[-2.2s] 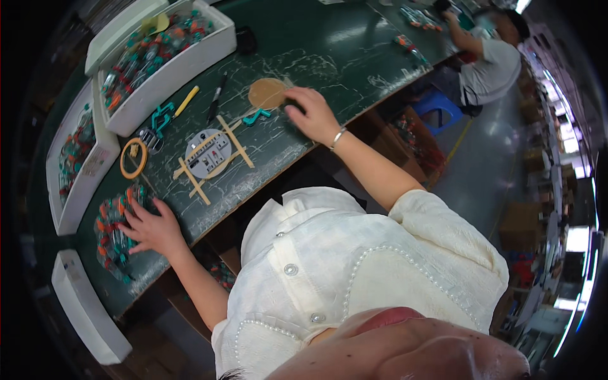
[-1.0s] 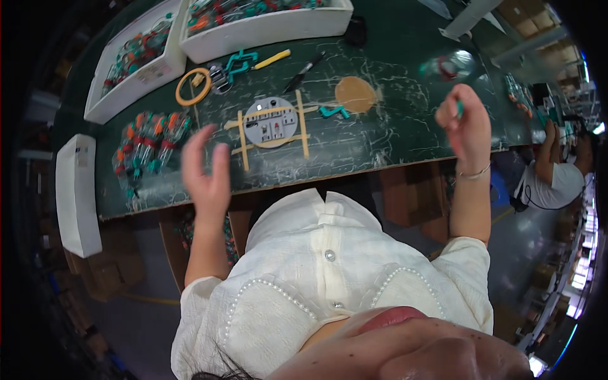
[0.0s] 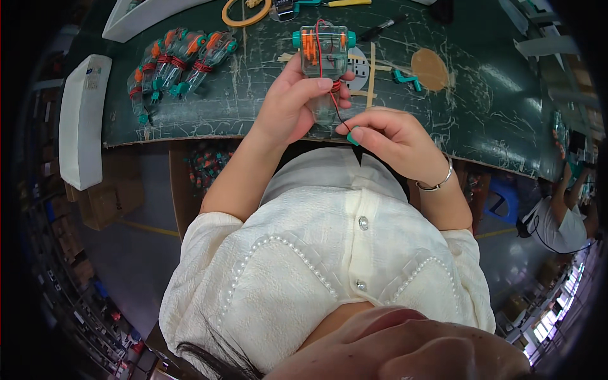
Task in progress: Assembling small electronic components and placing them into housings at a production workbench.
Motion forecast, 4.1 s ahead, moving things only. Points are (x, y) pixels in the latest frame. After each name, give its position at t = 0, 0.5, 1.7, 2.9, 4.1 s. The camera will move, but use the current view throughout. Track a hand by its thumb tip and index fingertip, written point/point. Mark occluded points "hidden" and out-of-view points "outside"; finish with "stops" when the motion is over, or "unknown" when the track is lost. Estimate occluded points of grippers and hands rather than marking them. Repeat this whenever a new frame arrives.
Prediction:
clear hand-crank generator with red wire: (324, 63) (319, 63) (320, 67) (312, 63) (343, 82)
teal plastic crank handle: (408, 80) (408, 80) (408, 80) hidden (374, 89)
left hand: (327, 86)/(334, 50) (321, 86)/(330, 56) (321, 89)/(327, 59) (319, 92)/(304, 48) (349, 112)/(332, 58)
right hand: (358, 134)/(343, 134) (348, 139)/(331, 140) (335, 139)/(325, 143) (361, 88)/(357, 74) (378, 96)/(382, 86)

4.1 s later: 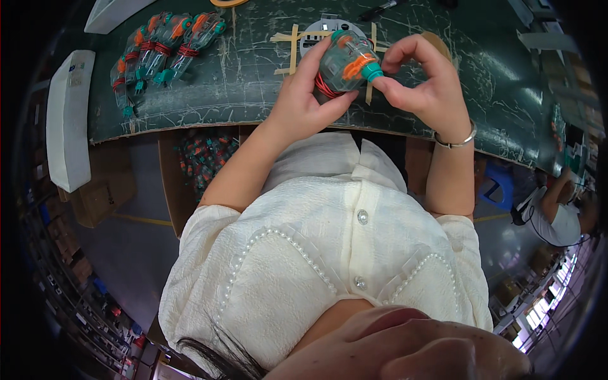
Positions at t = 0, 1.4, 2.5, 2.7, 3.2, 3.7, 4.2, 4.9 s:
clear hand-crank generator with red wire: (343, 65) hidden (335, 50) stops
teal plastic crank handle: (376, 72) (382, 48) (366, 68) (380, 39) (383, 41) (373, 56) (365, 73) (383, 41)
right hand: (381, 80)/(385, 70) (392, 80)/(398, 74) (387, 83)/(390, 73) (396, 61)/(402, 55) (396, 61)/(400, 54) (389, 78)/(392, 69) (380, 95)/(381, 85) (396, 56)/(400, 46)

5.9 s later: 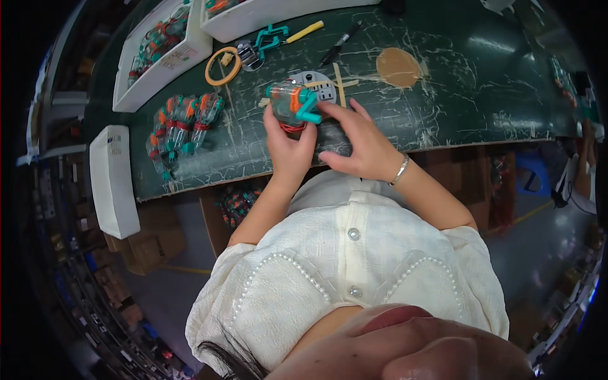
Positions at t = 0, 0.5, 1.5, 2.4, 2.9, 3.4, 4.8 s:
clear hand-crank generator with red wire: (290, 104) (234, 86) (305, 119) (213, 113) (225, 116) (226, 122) (226, 122)
clear hand-crank generator with red wire: hidden hidden (520, 90) (520, 90) (520, 90) (534, 80) (263, 115)
teal plastic crank handle: (307, 107) (182, 94) (267, 119) (387, 203) (422, 110) stops
left hand: (312, 123)/(277, 96) (243, 103)/(251, 66) (309, 153)/(309, 111) (239, 124)/(216, 114) (232, 127)/(209, 119) (307, 136)/(300, 119) (305, 121)/(309, 114)
right hand: (329, 146)/(322, 109) (329, 148)/(319, 108) (342, 140)/(334, 106) (385, 176)/(388, 183) (422, 104)/(428, 98) (518, 73)/(538, 76) (325, 146)/(314, 113)

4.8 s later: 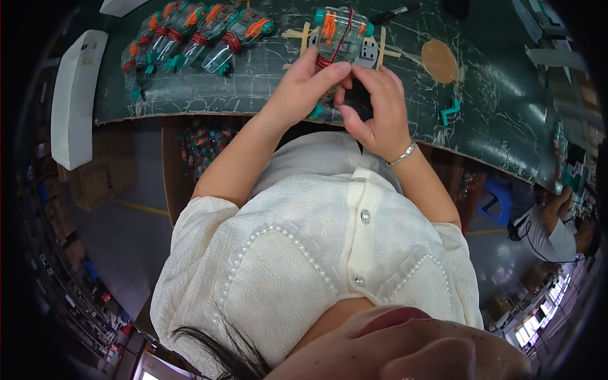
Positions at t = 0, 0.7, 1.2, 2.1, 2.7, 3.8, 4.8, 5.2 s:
clear hand-crank generator with red wire: (338, 40) (339, 39) (345, 46) (311, 50) (299, 47) (308, 44) (322, 47) (325, 49)
left hand: (342, 69)/(345, 64) (337, 66)/(344, 60) (345, 79)/(350, 57) (339, 74)/(332, 40) (331, 66)/(327, 37) (331, 64)/(319, 31) (342, 77)/(321, 35) (344, 79)/(322, 35)
right hand: (350, 104)/(356, 65) (342, 113)/(345, 74) (336, 113)/(343, 94) (338, 114)/(327, 107) (348, 120)/(328, 112) (365, 70)/(363, 58) (468, 92)/(479, 89) (452, 106)/(464, 105)

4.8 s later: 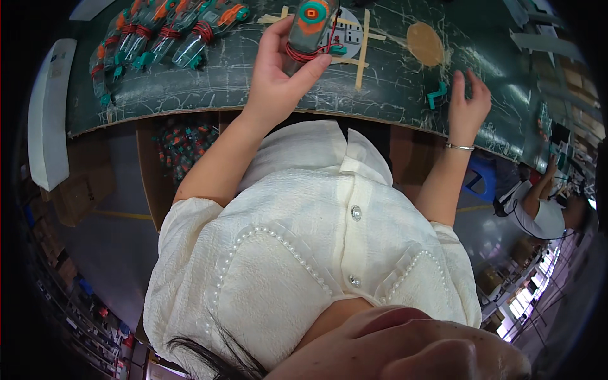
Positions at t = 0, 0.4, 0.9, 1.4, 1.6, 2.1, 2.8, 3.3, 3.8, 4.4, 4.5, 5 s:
clear hand-crank generator with red wire: (310, 30) (312, 32) (327, 43) (332, 49) (334, 42) (335, 41) (337, 46) (333, 40) (329, 36) (333, 40) (330, 37) (321, 34)
teal plastic crank handle: (437, 95) (444, 91) (389, 79) (366, 66) (364, 50) (375, 52) (377, 76) (398, 58) (407, 35) (390, 58) (408, 35) (382, 34)
left hand: (325, 63)/(300, 20) (328, 65)/(301, 20) (337, 80)/(311, 29) (340, 83)/(311, 34) (341, 79)/(315, 31) (342, 74)/(317, 23) (336, 75)/(315, 27) (334, 74)/(309, 24) (333, 72)/(308, 24) (334, 74)/(310, 24) (334, 71)/(307, 22) (331, 67)/(303, 20)
right hand: (454, 74)/(465, 71) (438, 88)/(450, 86) (393, 78)/(402, 61) (357, 74)/(368, 57) (359, 56)/(367, 39) (361, 52)/(369, 24) (370, 97)/(375, 87) (388, 72)/(394, 57) (389, 68)/(392, 55) (376, 83)/(376, 69) (391, 51)/(396, 36) (377, 59)/(379, 47)

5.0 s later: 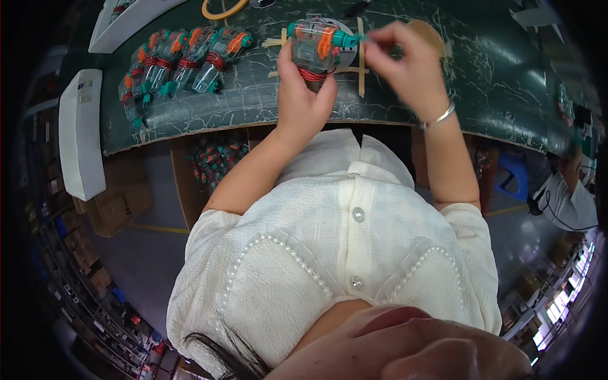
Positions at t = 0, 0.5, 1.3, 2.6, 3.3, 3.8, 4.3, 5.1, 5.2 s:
clear hand-crank generator with red wire: (314, 49) (306, 47) (334, 74) (246, 58) (246, 64) stops
clear hand-crank generator with red wire: hidden hidden hidden (542, 92) (536, 90) (540, 81) (431, 84) (265, 83) (259, 83)
teal plastic crank handle: (350, 40) (346, 37) (364, 86) (377, 82) hidden hidden (446, 103) (377, 122) (365, 126)
left hand: (332, 78)/(296, 39) (328, 73)/(289, 39) (321, 94)/(312, 54) (249, 88)/(234, 60) (323, 89)/(324, 65) (323, 91)/(325, 70) (386, 100)/(388, 60) (311, 83)/(337, 54) (302, 85)/(335, 53)
right hand: (369, 64)/(369, 51) (360, 50)/(364, 31) (361, 87)/(364, 77) (365, 80)/(367, 68) (526, 79)/(540, 85) (530, 84)/(541, 88) (462, 67)/(438, 63) (363, 116)/(343, 124) (357, 113)/(340, 125)

